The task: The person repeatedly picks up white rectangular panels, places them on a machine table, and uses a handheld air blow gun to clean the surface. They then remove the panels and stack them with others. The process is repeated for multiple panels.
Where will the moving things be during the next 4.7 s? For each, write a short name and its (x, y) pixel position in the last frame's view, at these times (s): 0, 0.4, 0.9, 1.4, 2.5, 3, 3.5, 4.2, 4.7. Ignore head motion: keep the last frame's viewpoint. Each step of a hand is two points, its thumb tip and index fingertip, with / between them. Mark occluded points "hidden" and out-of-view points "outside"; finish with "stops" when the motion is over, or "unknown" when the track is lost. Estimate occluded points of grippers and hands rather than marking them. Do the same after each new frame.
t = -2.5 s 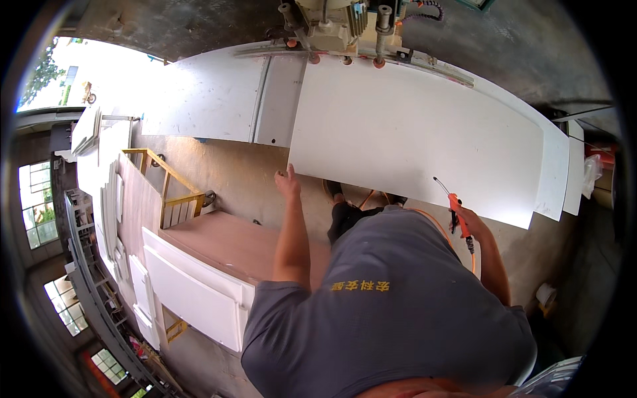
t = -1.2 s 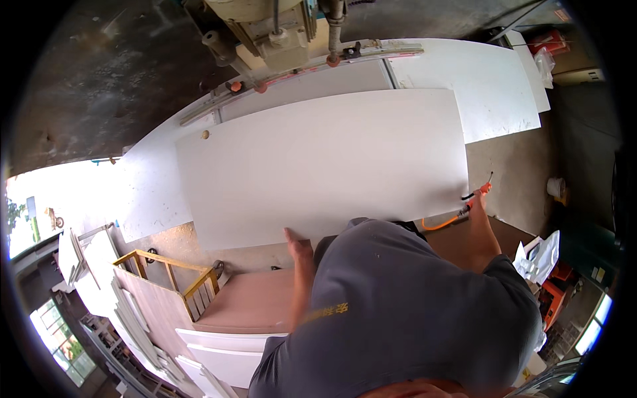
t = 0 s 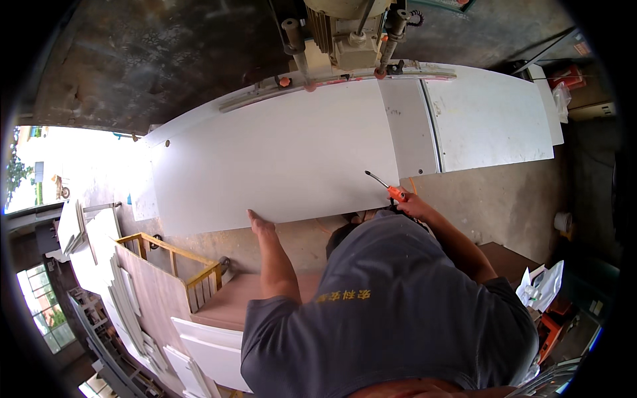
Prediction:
orange air blow gun with hose: (395, 193) (387, 197) (389, 196) (391, 191) (419, 162) (427, 171) (498, 176) (401, 117) (197, 157)
large white panel: (279, 154) (275, 152) (276, 153) (274, 152) (276, 155) (277, 156) (293, 153) (293, 172) (262, 184)
left hand: (247, 211)/(252, 204) (242, 209)/(247, 202) (245, 209)/(249, 201) (309, 205)/(316, 218) (302, 202)/(312, 209) (312, 213)/(317, 214) (322, 199)/(325, 199) (293, 226)/(300, 222) (234, 235)/(240, 230)
right hand: (398, 206)/(390, 192) (391, 209)/(393, 188) (388, 207)/(396, 183) (396, 203)/(396, 188) (424, 168)/(421, 176) (432, 178)/(431, 183) (501, 173)/(490, 179) (401, 118)/(397, 121) (194, 156)/(205, 160)

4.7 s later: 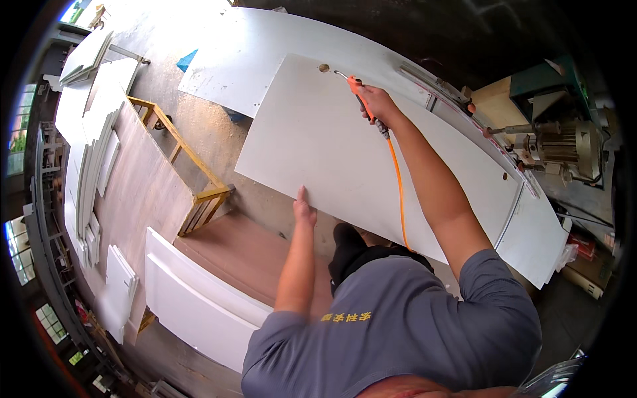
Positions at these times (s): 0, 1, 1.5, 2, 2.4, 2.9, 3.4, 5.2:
orange air blow gun with hose: (357, 90) (510, 247) (513, 223) (481, 151) (290, 86) (138, 169) (121, 211) (158, 227)
large white panel: (368, 159) (411, 190) (373, 239) (250, 315) (222, 333) (233, 345) (228, 333) (204, 334)
left hand: (301, 186)/(307, 183) (358, 201)/(358, 197) (356, 235)/(354, 231) (269, 316)/(263, 310) (266, 341)/(257, 336) (285, 324)/(278, 322) (271, 304)/(270, 296) (266, 311)/(263, 305)
right hand: (359, 86)/(360, 99) (502, 216)/(498, 218) (491, 190)/(488, 190) (464, 141)/(461, 134) (259, 98)/(258, 88) (129, 178)/(140, 172) (119, 215)/(125, 206) (164, 233)/(171, 226)

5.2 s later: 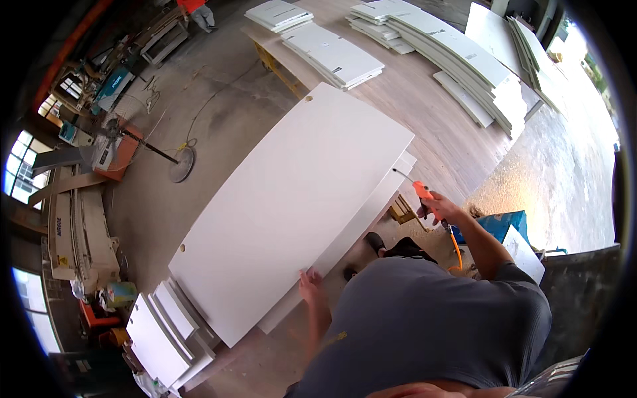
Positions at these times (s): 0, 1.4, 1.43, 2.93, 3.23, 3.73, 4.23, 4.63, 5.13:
orange air blow gun with hose: (424, 194) (510, 198) (512, 192) (518, 199) (458, 192) (300, 316) (276, 393) outside outside
large white panel: (289, 204) (311, 275) stops
smaller white panel with printed back: (456, 46) (471, 50) (473, 51) (438, 120) (299, 392) hidden hidden outside hidden
left hand: (299, 273)/(306, 271) (478, 85)/(475, 89) (477, 85)/(475, 89) (414, 194)/(409, 166) (265, 386)/(250, 368) unknown
right hand: (420, 205)/(418, 205) (506, 199)/(504, 203) (508, 194)/(505, 198) (525, 181)/(514, 175) (465, 179)/(456, 191) (315, 320)/(309, 319) (279, 391)/(290, 388) outside outside

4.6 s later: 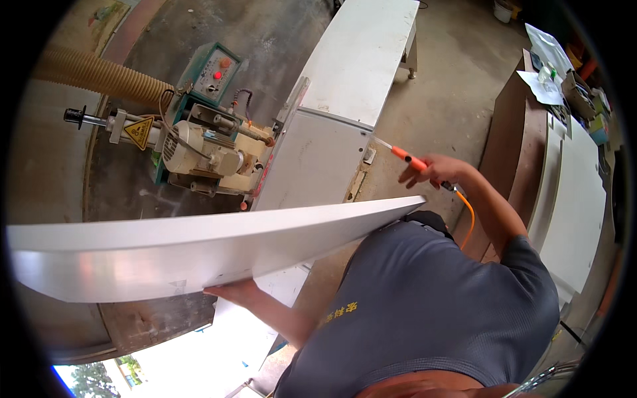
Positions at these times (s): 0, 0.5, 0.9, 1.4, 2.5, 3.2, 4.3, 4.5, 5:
orange air blow gun with hose: (410, 160) (331, 57) (352, 99) (372, 70) (406, 80) (390, 65) (389, 62) (387, 65) (364, 118)
smaller white panel with printed back: (219, 249) (221, 68) (321, 106) (328, 106) (334, 139) (325, 140) (326, 144) (326, 142) (319, 146)
left hand: (201, 291)/(199, 268) (228, 193)/(207, 208) (304, 112)/(286, 116) (315, 131)/(304, 133) (341, 227)/(311, 222) (333, 223)/(304, 219) (331, 226)/(305, 225) (331, 225)/(304, 222) (354, 179)/(330, 167)
right hand: (420, 185)/(405, 181) (333, 82)/(316, 73) (341, 112)/(342, 109) (367, 79)/(360, 79) (405, 96)/(406, 94) (391, 79)/(391, 74) (388, 74)/(382, 63) (392, 79)/(388, 72) (373, 123)/(375, 121)

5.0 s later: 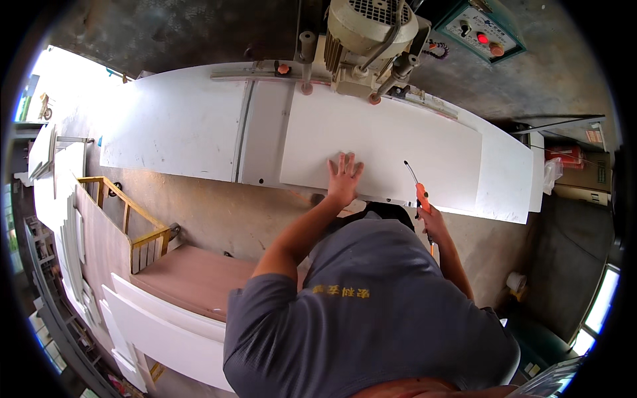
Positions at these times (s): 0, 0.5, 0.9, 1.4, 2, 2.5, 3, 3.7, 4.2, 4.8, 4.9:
orange air blow gun with hose: (422, 196) (423, 193) (428, 205) (356, 184) (468, 230) (440, 222) (365, 191) (361, 181) (375, 191) (392, 178) (397, 180)
smaller white panel with printed back: (383, 146) (388, 148) (386, 149) (391, 162) (342, 176) (336, 174) (272, 140) (269, 129) (269, 127) (273, 128) (275, 128)
left hand: (354, 192)/(361, 164) (351, 193)/(358, 162) (321, 168)/(312, 150) (304, 197)/(295, 202) (278, 213)/(284, 213) (306, 211)/(312, 212) (272, 187)/(272, 186) (271, 174)/(270, 182) (292, 176)/(293, 187) (288, 173)/(294, 183) (287, 172)/(294, 183)
right hand: (419, 210)/(419, 207) (420, 206)/(419, 209) (426, 218)/(426, 221) (363, 195)/(360, 185) (473, 238)/(467, 235) (433, 237)/(431, 230) (368, 211)/(365, 199) (362, 200)/(361, 191) (371, 205)/(371, 198) (396, 186)/(390, 184) (402, 188)/(396, 186)

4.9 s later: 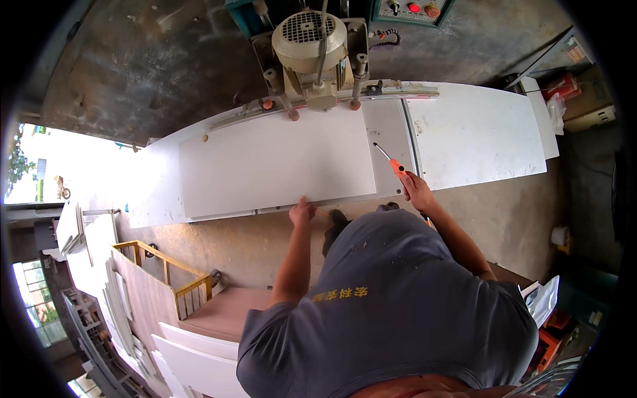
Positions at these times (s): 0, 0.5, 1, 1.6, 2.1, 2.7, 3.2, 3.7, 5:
orange air blow gun with hose: (398, 170) (417, 178) (484, 190) (438, 99) (422, 105) (430, 134) (425, 110) (533, 174) (269, 154)
smaller white panel with printed back: (279, 159) (276, 163) (277, 165) (266, 180) (299, 180) (323, 180) (331, 173) (337, 173) (322, 177)
left hand: (301, 196)/(310, 203) (359, 183)/(352, 180) (364, 198)/(359, 180) (277, 214)/(276, 214) (319, 215)/(317, 216) (348, 216)/(352, 219) (336, 221)/(343, 223) (319, 215)/(326, 217) (248, 225)/(255, 223)
right hand: (404, 176)/(400, 176) (424, 182)/(417, 187) (485, 187)/(475, 193) (437, 90)/(433, 98) (419, 96)/(418, 106) (432, 132)/(426, 135) (424, 114)/(426, 107) (534, 170)/(532, 171) (269, 160)/(271, 154)

